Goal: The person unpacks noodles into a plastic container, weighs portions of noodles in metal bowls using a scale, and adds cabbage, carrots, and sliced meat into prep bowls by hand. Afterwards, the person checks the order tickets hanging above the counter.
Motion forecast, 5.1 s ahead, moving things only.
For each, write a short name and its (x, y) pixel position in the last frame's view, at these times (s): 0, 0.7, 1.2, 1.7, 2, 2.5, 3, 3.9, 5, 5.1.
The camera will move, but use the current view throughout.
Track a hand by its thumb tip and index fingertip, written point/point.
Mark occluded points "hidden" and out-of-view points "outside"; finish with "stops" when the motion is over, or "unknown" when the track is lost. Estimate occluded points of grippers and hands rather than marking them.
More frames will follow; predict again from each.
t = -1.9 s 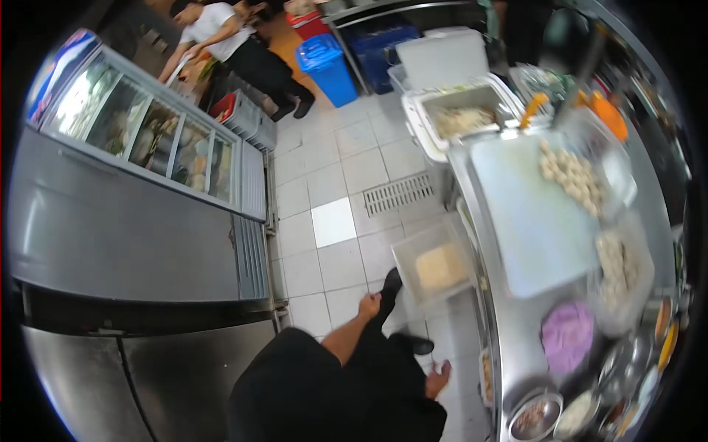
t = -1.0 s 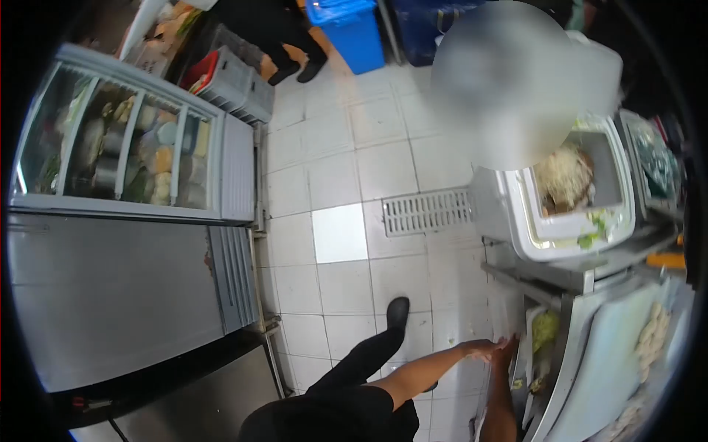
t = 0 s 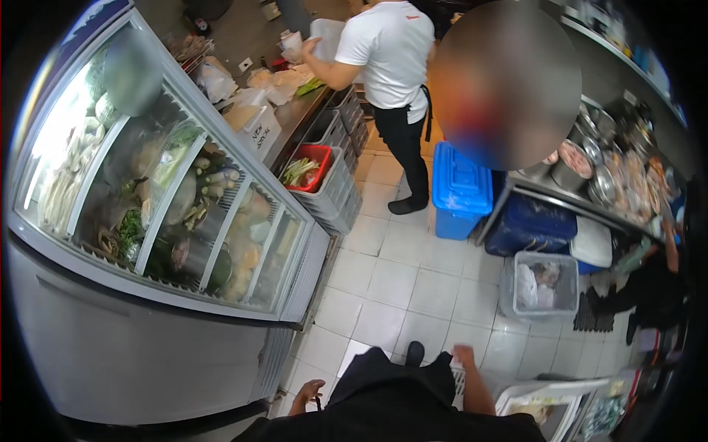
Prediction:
brown paper envelope: (239, 115) (239, 115) (232, 100) (233, 104) (232, 112) (233, 112) (253, 99) (247, 99) (251, 90) (252, 106)
black smartphone: hidden (226, 108) (226, 108) (226, 108) (226, 108) (226, 108) (226, 108) (226, 108) (251, 88) (254, 88)
left hand: (323, 381)/(322, 378) (261, 140)/(261, 148) (240, 115)/(241, 119) (228, 117)/(231, 126) (227, 129)/(235, 139) (230, 131)/(232, 131) (258, 116)/(256, 126) (247, 113)/(237, 116) (240, 114)/(229, 123) (235, 117)/(226, 129)
right hand: (454, 346)/(453, 349) (377, 147)/(375, 149) (350, 118)/(348, 121) (300, 82)/(297, 87) (300, 92)/(297, 98) (329, 119)/(328, 124) (291, 82)/(292, 83) (247, 104)/(244, 105) (258, 89)/(253, 91) (253, 80)/(252, 79)

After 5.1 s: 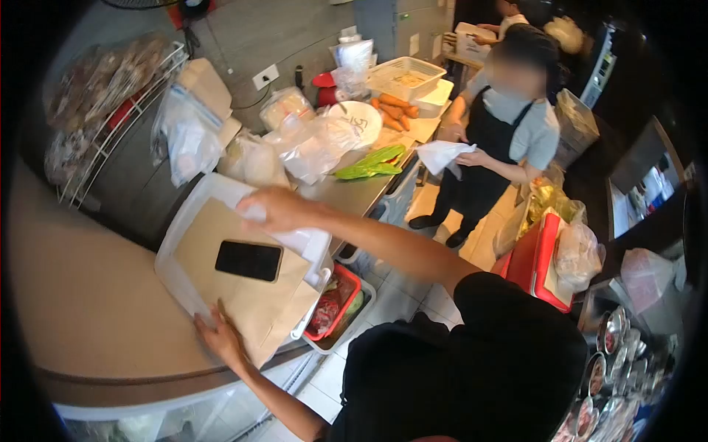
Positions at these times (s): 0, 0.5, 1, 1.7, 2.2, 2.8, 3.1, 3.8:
white storage box labeled NEW STOCKS: (243, 263) (243, 264) (269, 287) (329, 329) (379, 392) outside outside outside
brown paper envelope: (246, 278) (244, 277) (270, 301) (329, 349) (382, 410) outside outside outside
black smartphone: (249, 260) (250, 260) (281, 289) (353, 349) (405, 411) outside outside outside
left hand: (212, 304)/(197, 309) (194, 309)/(199, 307) (210, 328)/(214, 324) (274, 370)/(268, 359) (332, 437)/(319, 427) outside outside outside
right hand: (249, 230)/(246, 214) (259, 189)/(263, 197) (297, 212)/(301, 221) (376, 288)/(376, 278) (436, 366)/(432, 343) (429, 441)/(428, 427) outside outside

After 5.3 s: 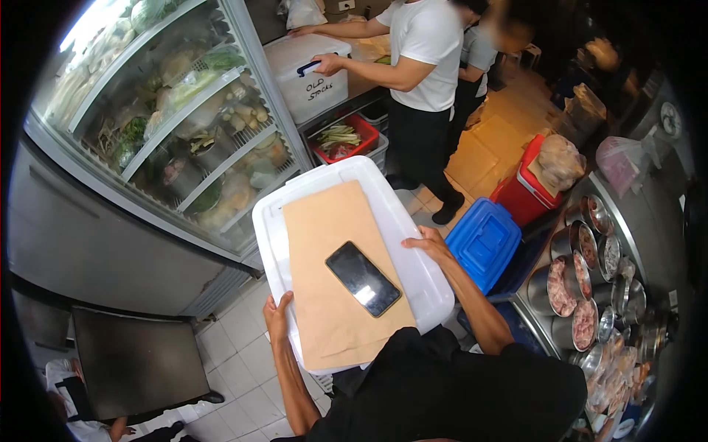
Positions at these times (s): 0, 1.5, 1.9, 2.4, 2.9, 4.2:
white storage box labeled NEW STOCKS: (352, 263) (409, 51) (377, 21) (329, 22) (306, 22) (286, 23)
brown paper envelope: (343, 276) (404, 50) (372, 12) (322, 23) (286, 14) (266, 11)
black smartphone: (363, 278) (445, 27) outside (339, 7) outside (278, 1)
left hand: (289, 290)/(286, 287) (341, 8)/(346, 19) outside (273, 5)/(276, 10) (259, 17)/(260, 20) (303, 118)/(300, 122)
right hand: (404, 241)/(406, 235) (484, 33)/(478, 36) (427, 3)/(424, 6) outside outside (367, 16)/(371, 19)

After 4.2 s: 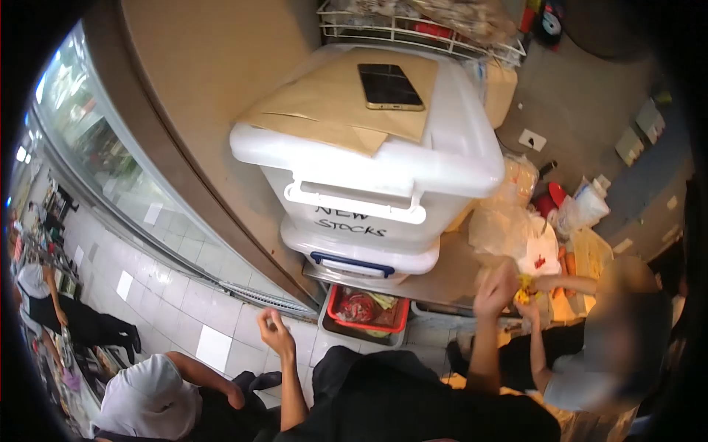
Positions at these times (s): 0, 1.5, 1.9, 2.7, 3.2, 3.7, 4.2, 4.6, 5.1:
left hand: (277, 310)/(274, 308) (247, 361)/(252, 364) (231, 383)/(236, 383) (166, 387)/(169, 384) (115, 390)/(116, 394) (90, 386)/(92, 390) (71, 386)/(72, 388) (82, 402)/(85, 407) (81, 401)/(83, 405)
right hand: (502, 261)/(499, 273) (251, 322)/(252, 316) (219, 318)/(222, 318) (159, 299)/(161, 301) (128, 321)/(131, 322) (97, 350)/(98, 351) (90, 349)/(91, 349) (74, 375)/(74, 378) (80, 394)/(81, 401)

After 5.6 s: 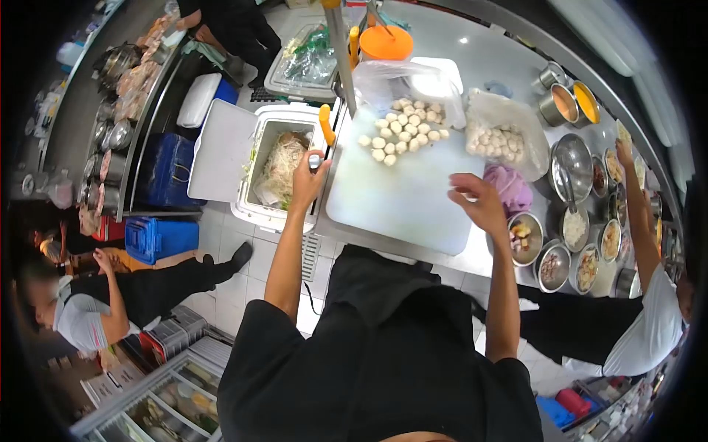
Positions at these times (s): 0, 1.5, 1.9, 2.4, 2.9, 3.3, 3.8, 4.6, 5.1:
purple cloth: (509, 188) (513, 195) (521, 173) (528, 215) (525, 204) (505, 196) (524, 191) stops
steel cleaver: (315, 162) (512, 323) (560, 317) (559, 240) (572, 304) (595, 316) (509, 233) (594, 343) hidden
left hand: (327, 160)/(318, 151) (519, 196)/(524, 182) (550, 145)/(554, 153) (514, 195)/(531, 211) (497, 180)/(525, 205) (551, 156)/(560, 185) (554, 198)/(551, 177) (616, 320)/(619, 313) (647, 302)/(647, 297)
right hand: (454, 192)/(455, 174) (481, 328)/(493, 322) (526, 309)/(525, 302) (507, 245)/(532, 227) (527, 289)/(518, 287) (546, 301)/(539, 302) (448, 231)/(464, 211) (567, 352)/(568, 345) (606, 339)/(607, 336)

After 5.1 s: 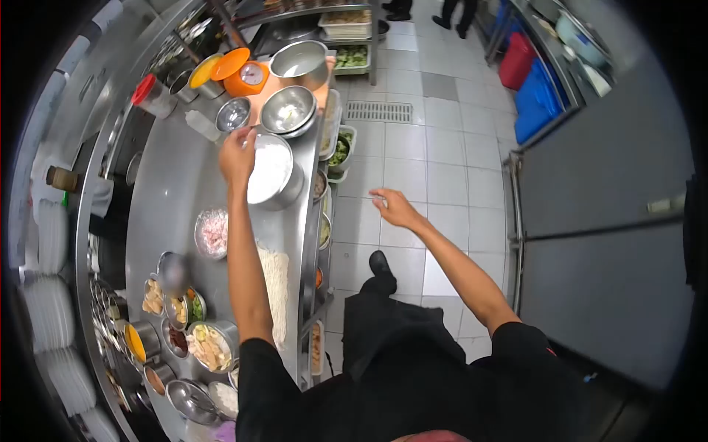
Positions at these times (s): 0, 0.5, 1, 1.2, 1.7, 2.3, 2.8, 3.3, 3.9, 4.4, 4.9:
small steel bowl: (288, 109) (275, 102) (394, 159) (401, 147) (353, 124) (376, 128) (364, 126) (367, 121) (362, 116) (356, 107) (377, 101)
handful of thick yellow noodles: hidden hidden hidden hidden hidden hidden hidden hidden hidden (348, 103) (372, 98)
clear plastic noodle bag: hidden hidden hidden hidden hidden hidden hidden (342, 146) (337, 140) (330, 114) (330, 114)
left hand: (254, 131)/(247, 131) (252, 107)/(245, 99) (387, 170)/(379, 175) (397, 157)/(392, 162) (356, 126)/(353, 138) (358, 131)/(346, 137) (352, 133)/(338, 141) (359, 134)/(343, 157) (364, 123)/(353, 132) (358, 113)/(344, 127) (370, 108)/(356, 112)
right hand: (373, 202)/(370, 195) (324, 125)/(315, 123) (320, 125)/(312, 125) (315, 137)/(308, 136) (323, 107)/(319, 103) (331, 126)/(321, 121) (328, 109)/(321, 108) (322, 137)/(314, 138) (323, 125)/(315, 125) (363, 98)/(348, 96) (336, 118)/(346, 116)

